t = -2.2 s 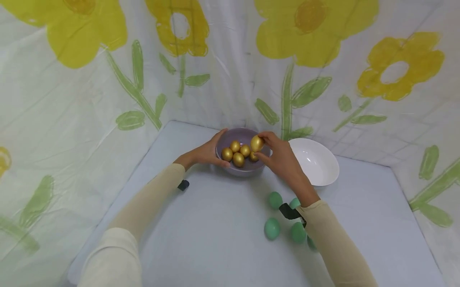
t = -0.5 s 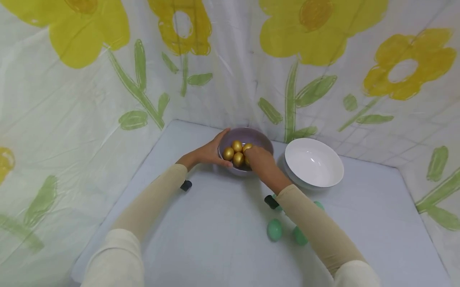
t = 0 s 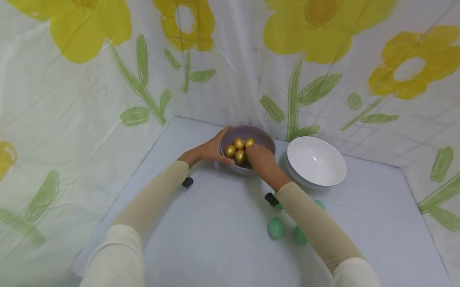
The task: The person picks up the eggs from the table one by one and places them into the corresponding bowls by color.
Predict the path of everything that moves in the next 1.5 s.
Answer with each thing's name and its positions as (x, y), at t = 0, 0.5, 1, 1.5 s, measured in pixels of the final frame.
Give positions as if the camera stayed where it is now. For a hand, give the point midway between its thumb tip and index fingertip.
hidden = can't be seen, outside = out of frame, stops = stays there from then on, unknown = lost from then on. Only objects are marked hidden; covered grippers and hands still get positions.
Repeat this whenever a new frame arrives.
right hand: (249, 159) (249, 158) (262, 141) (324, 133)

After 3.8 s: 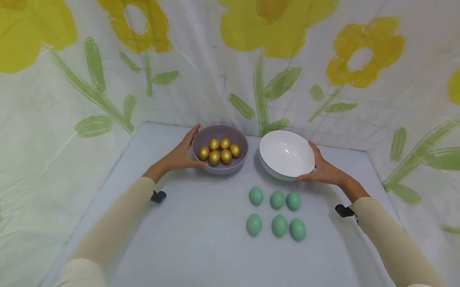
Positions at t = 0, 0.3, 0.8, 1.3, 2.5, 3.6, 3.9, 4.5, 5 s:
mint green egg: (256, 195) (256, 195) (256, 195) (257, 194) (276, 168) (279, 150) (276, 151) (277, 152) (282, 153)
left hand: (199, 145) (211, 148) (256, 187) (258, 193) (278, 169) (277, 151) (274, 151) (276, 152) (279, 148)

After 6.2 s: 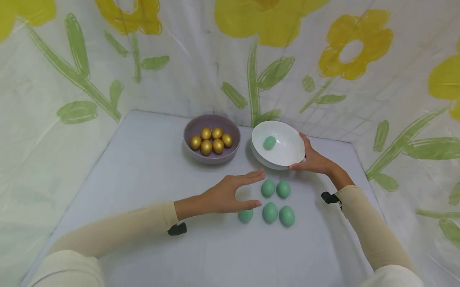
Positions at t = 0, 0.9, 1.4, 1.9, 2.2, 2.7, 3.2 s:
mint green egg: (246, 214) (246, 212) (245, 211) (250, 208) (259, 193) (274, 150) (272, 137)
left hand: (260, 190) (248, 210) (248, 211) (252, 209) (262, 195) (275, 151) (273, 137)

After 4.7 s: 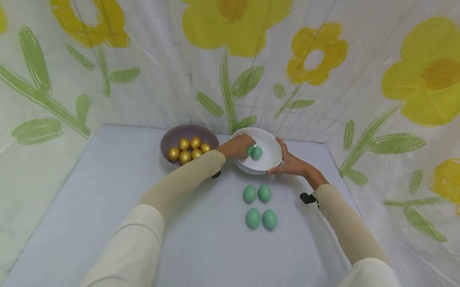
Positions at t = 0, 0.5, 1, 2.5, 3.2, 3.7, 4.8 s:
left hand: (248, 150) (250, 146) (258, 136) (251, 192) (250, 193) (248, 192) (257, 192)

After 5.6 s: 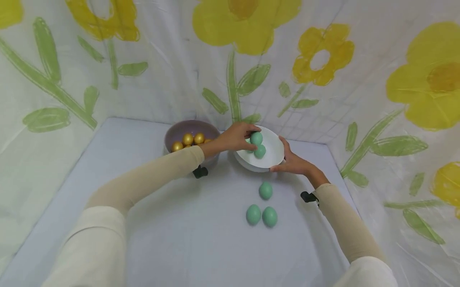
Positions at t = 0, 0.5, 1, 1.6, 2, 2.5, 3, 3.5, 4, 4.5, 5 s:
mint green egg: (257, 139) (249, 138) (248, 144) stops
left hand: (256, 140) (248, 138) (245, 141) (247, 143) (246, 145) (251, 142) (258, 131) (270, 158) (264, 197) (258, 210) (255, 213)

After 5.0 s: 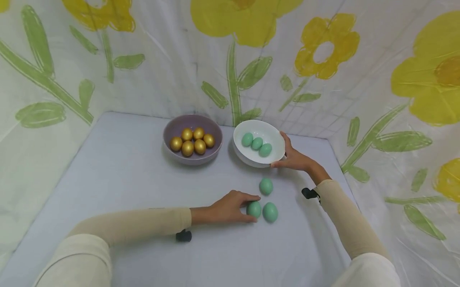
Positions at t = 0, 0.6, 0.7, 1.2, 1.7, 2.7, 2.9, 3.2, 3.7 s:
mint green egg: (254, 210) (254, 209) (256, 206) (261, 170) (249, 130) hidden hidden hidden hidden
left hand: (255, 210) (256, 210) (257, 208) (261, 172) (250, 131) (242, 144) stops

